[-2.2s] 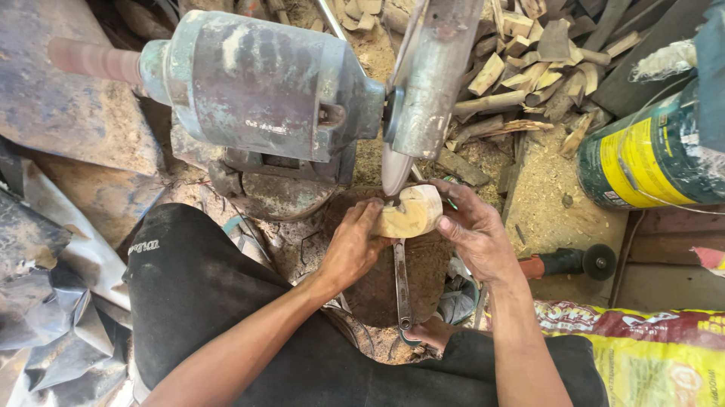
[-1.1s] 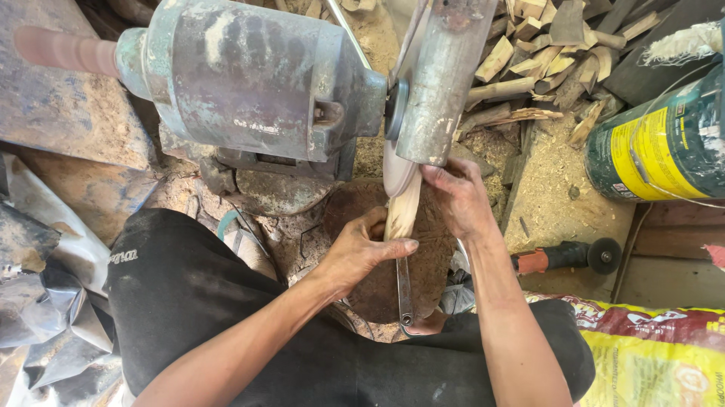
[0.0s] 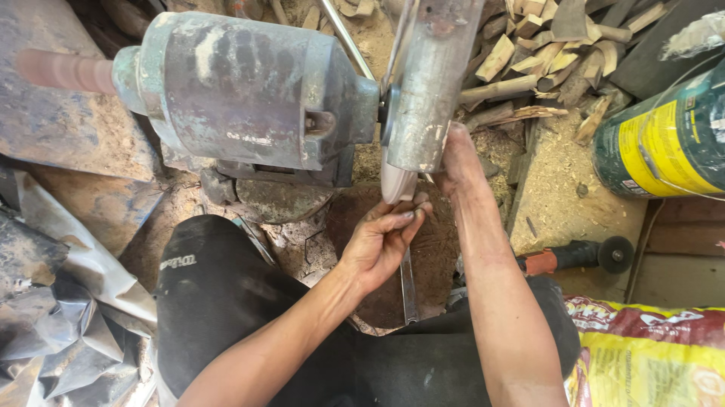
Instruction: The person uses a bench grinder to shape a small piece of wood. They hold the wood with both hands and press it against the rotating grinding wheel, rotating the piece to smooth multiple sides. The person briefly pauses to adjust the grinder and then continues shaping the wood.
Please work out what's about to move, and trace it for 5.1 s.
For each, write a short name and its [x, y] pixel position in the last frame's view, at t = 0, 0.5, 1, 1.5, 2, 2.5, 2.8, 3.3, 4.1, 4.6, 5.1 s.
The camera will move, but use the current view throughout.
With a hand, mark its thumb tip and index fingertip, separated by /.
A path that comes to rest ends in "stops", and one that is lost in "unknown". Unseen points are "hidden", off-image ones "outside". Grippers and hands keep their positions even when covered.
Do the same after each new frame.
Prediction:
curved light wood piece: [407, 192] [400, 216] [421, 231] [403, 217] [400, 215] [406, 217] [409, 216] [414, 217] [423, 216] [415, 221] [414, 224]
left hand: [407, 215]/[414, 193] [401, 255]/[412, 244] [396, 272]/[381, 228] [375, 239]/[371, 206] [376, 238]/[372, 206] [400, 243]/[389, 211] [414, 247]/[400, 213] [430, 255]/[413, 223] [429, 261]/[404, 227] [435, 278]/[426, 239] [432, 270]/[433, 251]
right hand: [428, 122]/[412, 125] [421, 180]/[413, 168] [468, 237]/[453, 190] [436, 234]/[434, 192] [427, 230]/[427, 187] [427, 227]/[424, 186] [425, 223]/[420, 184] [421, 210]/[416, 178] [440, 204]/[434, 174] [427, 232]/[418, 175] [421, 207]/[412, 177]

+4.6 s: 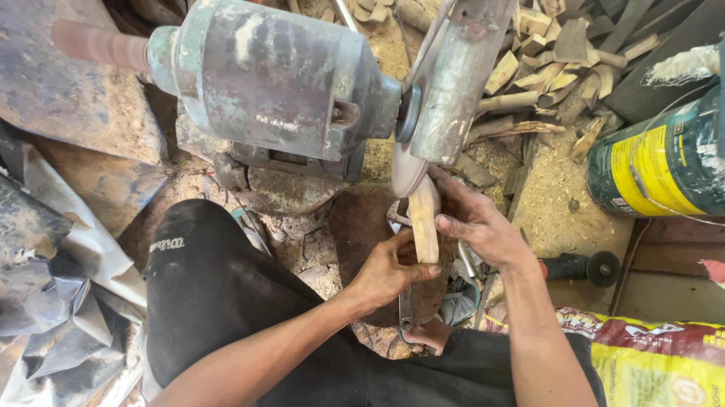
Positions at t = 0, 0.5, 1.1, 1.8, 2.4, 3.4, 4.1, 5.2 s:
curved light wood piece: [424, 217] [422, 219] [419, 217] [421, 219] [413, 215] [416, 200] [416, 196] [413, 206]
left hand: [439, 273]/[431, 237] [438, 265]/[438, 248] [428, 242]/[430, 233] [431, 271]/[428, 243] [422, 263]/[432, 222] [417, 206]/[427, 201] [419, 213]/[427, 204] [414, 234]/[424, 230]
right hand: [437, 225]/[429, 172] [432, 203]/[423, 174] [433, 182]/[430, 171] [428, 233]/[435, 167] [429, 180]/[430, 170] [437, 141]/[424, 136] [435, 151]/[439, 118] [418, 172]/[436, 135]

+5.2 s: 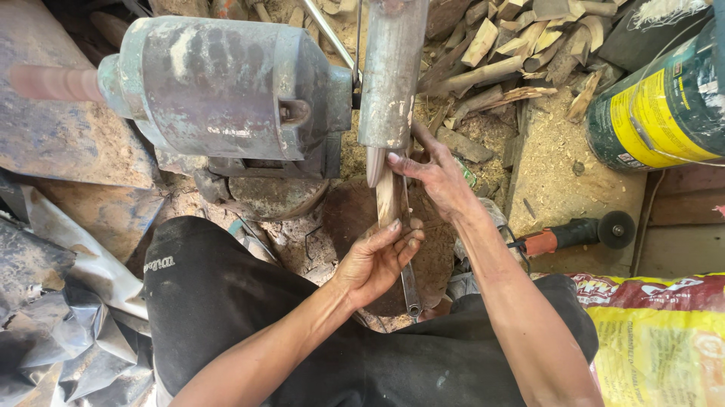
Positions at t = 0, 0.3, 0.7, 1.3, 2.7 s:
curved light wood piece: [391, 196] [412, 194] [415, 203] [405, 259] [405, 212]
left hand: [395, 225]/[406, 219] [385, 238]/[412, 235] [374, 234]/[398, 231] [389, 238]/[377, 220] [421, 239]/[421, 222]
right hand: [389, 162]/[407, 120] [424, 180]/[427, 157] [440, 198]/[440, 163] [410, 266]/[410, 221] [408, 189]/[403, 165]

